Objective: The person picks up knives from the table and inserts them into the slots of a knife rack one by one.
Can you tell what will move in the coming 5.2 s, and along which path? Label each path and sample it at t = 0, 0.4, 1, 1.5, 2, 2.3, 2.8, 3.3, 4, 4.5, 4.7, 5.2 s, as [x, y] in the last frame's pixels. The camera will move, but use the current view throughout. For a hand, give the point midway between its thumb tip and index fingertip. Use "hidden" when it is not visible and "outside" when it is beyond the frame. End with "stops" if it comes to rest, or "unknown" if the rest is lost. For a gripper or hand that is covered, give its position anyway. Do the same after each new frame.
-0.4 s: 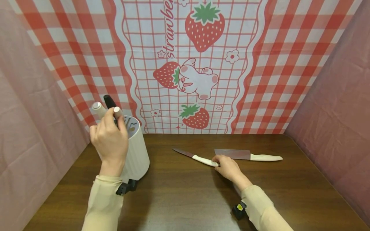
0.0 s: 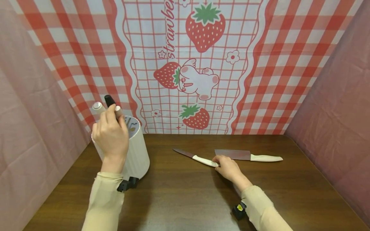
pointed knife with cream handle: [197, 158] [197, 158] [197, 158] [197, 158] [197, 158] [197, 158] [197, 156] [195, 153] [195, 152] [195, 152] [195, 152] [200, 148]
left hand: [121, 109] [123, 109] [122, 111] [122, 114] [125, 118] [127, 121] [135, 125] [142, 127] [152, 127] [160, 128] [162, 129] [169, 132]
right hand: [217, 165] [217, 164] [216, 165] [217, 165] [217, 165] [217, 164] [215, 161] [214, 153] [210, 147] [209, 143] [209, 141] [208, 137]

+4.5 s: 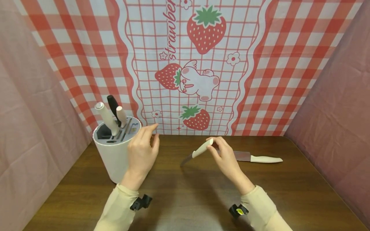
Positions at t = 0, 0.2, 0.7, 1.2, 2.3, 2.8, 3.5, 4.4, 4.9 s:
pointed knife with cream handle: [196, 153] [196, 152] [200, 149] [203, 152] [196, 153] [196, 155] [194, 157] [189, 157] [179, 154]
left hand: [161, 128] [163, 129] [170, 133] [180, 136] [199, 147] [200, 148] [200, 150] [194, 149] [184, 145]
right hand: [210, 143] [210, 142] [209, 137] [207, 133] [198, 137] [198, 137] [200, 137] [206, 140] [216, 140]

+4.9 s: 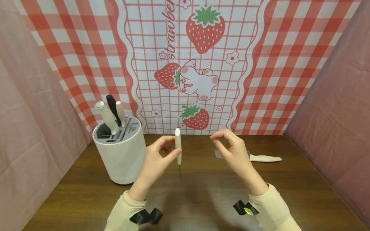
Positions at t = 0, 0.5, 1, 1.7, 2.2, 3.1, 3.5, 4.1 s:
pointed knife with cream handle: [179, 153] [167, 149] [157, 144] [139, 136] [132, 132] [118, 128] [114, 127] [108, 127]
left hand: [183, 144] [171, 140] [159, 134] [139, 128] [130, 125] [114, 121] [108, 120] [100, 121]
right hand: [215, 139] [228, 139] [236, 139] [251, 141] [254, 144] [255, 150] [257, 150] [258, 154]

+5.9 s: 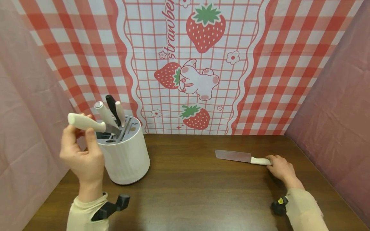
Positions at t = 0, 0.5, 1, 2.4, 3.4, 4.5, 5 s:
pointed knife with cream handle: [98, 126] [101, 127] [103, 127] [107, 130] [108, 128] [110, 128] [111, 129]
rectangular-bladed knife with cream handle: [249, 158] [249, 159] [249, 159] [251, 155] [249, 152] [245, 149] [243, 146]
left hand: [93, 120] [99, 121] [106, 124] [109, 130] [110, 128] [113, 129] [115, 129]
right hand: [268, 161] [271, 161] [271, 162] [273, 159] [272, 154] [263, 148] [260, 142]

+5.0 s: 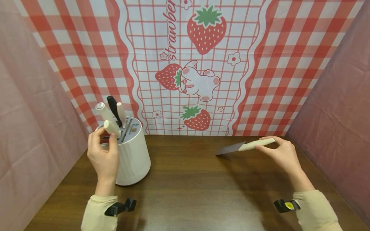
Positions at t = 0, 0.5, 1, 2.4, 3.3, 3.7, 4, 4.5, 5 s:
rectangular-bladed knife with cream handle: [244, 147] [242, 145] [243, 145] [236, 152] [228, 156] [220, 156] [217, 157] [209, 158] [204, 163]
left hand: [116, 129] [115, 131] [109, 131] [139, 135] [167, 142] [177, 146] [185, 150] [192, 154] [198, 158]
right hand: [261, 143] [259, 138] [256, 136] [245, 130] [234, 134] [226, 136] [223, 136] [214, 137] [209, 143]

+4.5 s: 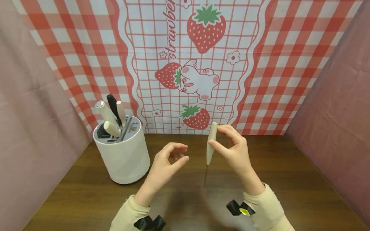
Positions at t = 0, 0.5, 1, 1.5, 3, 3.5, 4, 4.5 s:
rectangular-bladed knife with cream handle: [209, 157] [204, 161] [200, 164] [199, 164] [181, 159] [169, 156] [158, 151] [143, 140]
left hand: [191, 152] [198, 156] [203, 157] [205, 157] [185, 151] [174, 146] [162, 143] [149, 140]
right hand: [214, 135] [208, 141] [205, 143] [204, 143] [210, 146] [214, 151] [216, 153] [216, 155]

